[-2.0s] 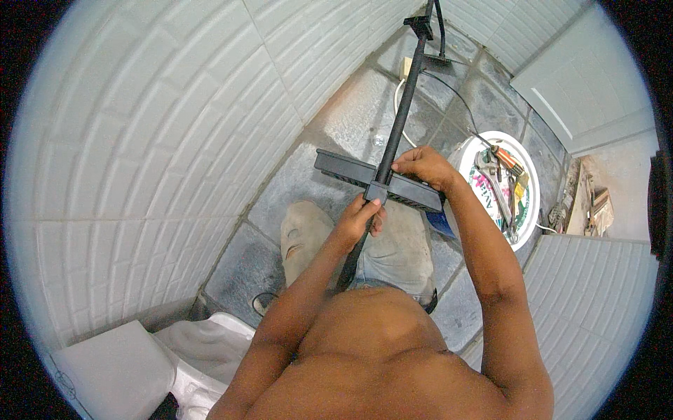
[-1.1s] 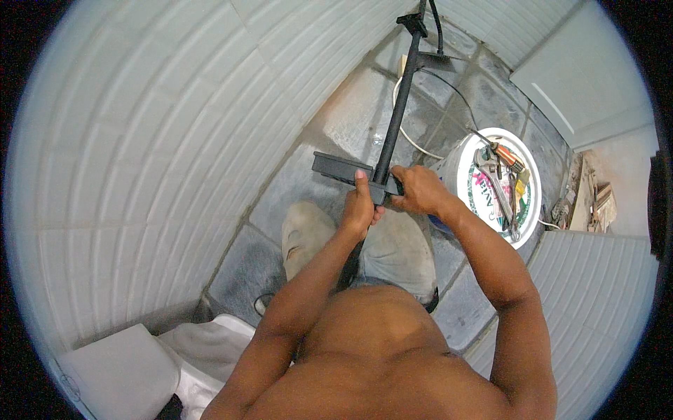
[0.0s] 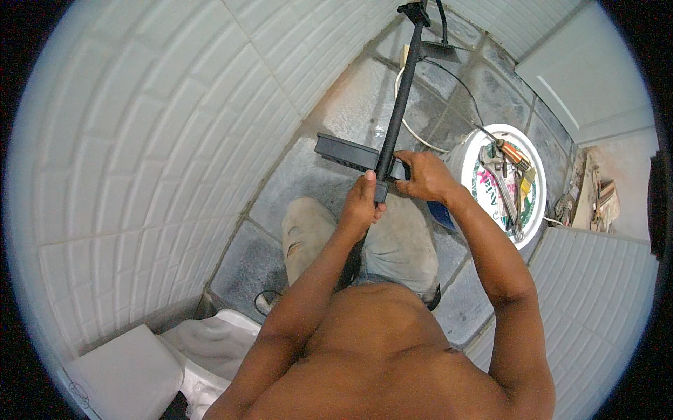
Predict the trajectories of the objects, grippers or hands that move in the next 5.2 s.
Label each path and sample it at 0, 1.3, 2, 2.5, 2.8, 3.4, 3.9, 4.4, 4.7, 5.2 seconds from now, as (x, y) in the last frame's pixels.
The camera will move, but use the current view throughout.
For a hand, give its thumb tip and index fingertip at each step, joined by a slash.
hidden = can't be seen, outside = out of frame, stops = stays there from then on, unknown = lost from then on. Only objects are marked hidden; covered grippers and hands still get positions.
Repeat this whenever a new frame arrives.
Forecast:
black plastic shower shelf: (375, 163) (375, 170) (373, 174) (373, 177) (378, 179) (374, 179) (375, 179) (376, 178) (370, 173) (363, 170)
left hand: (368, 171)/(380, 190) (385, 184)/(383, 192) (384, 187)/(383, 199) (360, 215)/(356, 179) (357, 197)/(375, 167) (355, 185)/(372, 163) (356, 205)/(374, 164) (357, 200)/(376, 155) (370, 208)/(351, 181) (364, 187)/(368, 189)
right hand: (395, 185)/(397, 157) (390, 194)/(400, 171) (395, 198)/(401, 174) (400, 201)/(399, 174) (395, 201)/(396, 172) (379, 214)/(395, 172) (378, 214)/(395, 170) (380, 211)/(385, 157) (381, 210)/(388, 157) (392, 173)/(387, 154)

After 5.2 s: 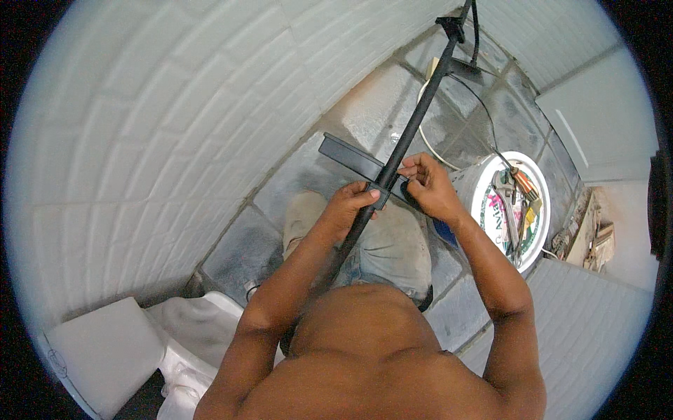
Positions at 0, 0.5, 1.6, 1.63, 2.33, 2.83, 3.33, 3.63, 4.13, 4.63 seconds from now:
black shower riser pipe: (411, 129) (416, 120) (414, 140) (414, 141) (421, 135) (428, 128) (423, 120) (427, 118) (420, 127) (408, 132)
black plastic shower shelf: (379, 174) (384, 173) (381, 183) (381, 182) (384, 185) (386, 185) (385, 180) (387, 182) (378, 189) (386, 194)
left hand: (378, 192)/(380, 195) (380, 188)/(380, 189) (387, 212)/(379, 219) (387, 214)/(379, 220) (396, 216)/(387, 201) (403, 211)/(394, 199) (400, 215)/(390, 202) (404, 217)/(392, 203) (398, 222)/(373, 210) (387, 217)/(377, 215)
right hand: (407, 182)/(404, 163) (408, 172)/(394, 166) (403, 177)/(385, 173) (404, 176)/(386, 172) (403, 178)/(389, 174) (408, 182)/(398, 184) (406, 179)/(396, 173) (413, 186)/(408, 179) (405, 195)/(401, 183) (403, 188)/(396, 185)

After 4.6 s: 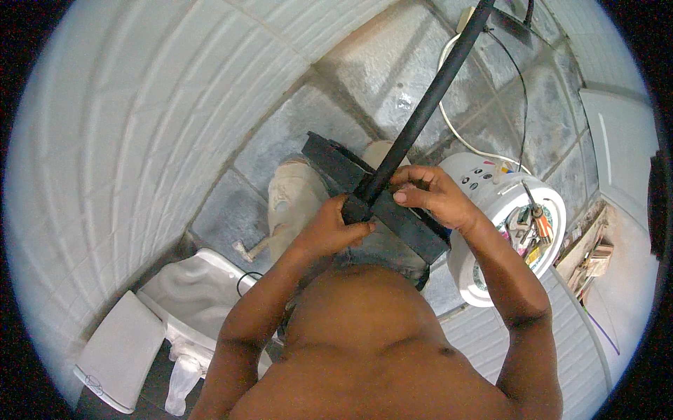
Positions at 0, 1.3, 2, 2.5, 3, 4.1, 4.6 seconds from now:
black shower riser pipe: (421, 115) (391, 77) (387, 73) (395, 85) (405, 98) (421, 92) (436, 76)
black plastic shower shelf: (376, 198) (355, 208) (343, 192) (362, 204) (380, 219) (397, 216) (396, 199)
silver adjustable wrench: (520, 229) (520, 229) (509, 239) (597, 213) (485, 115) (460, 129) (548, 240)
left hand: (372, 229)/(362, 217) (344, 196)/(338, 171) (337, 199)/(335, 176) (349, 196)/(343, 169) (348, 198)/(344, 174) (375, 185)/(369, 170) (372, 195)/(351, 149)
right hand: (396, 201)/(390, 189) (395, 189)/(384, 173) (507, 248)/(516, 246) (593, 218)/(582, 211) (484, 76)/(483, 108) (482, 80)/(486, 110) (544, 217)/(549, 205)

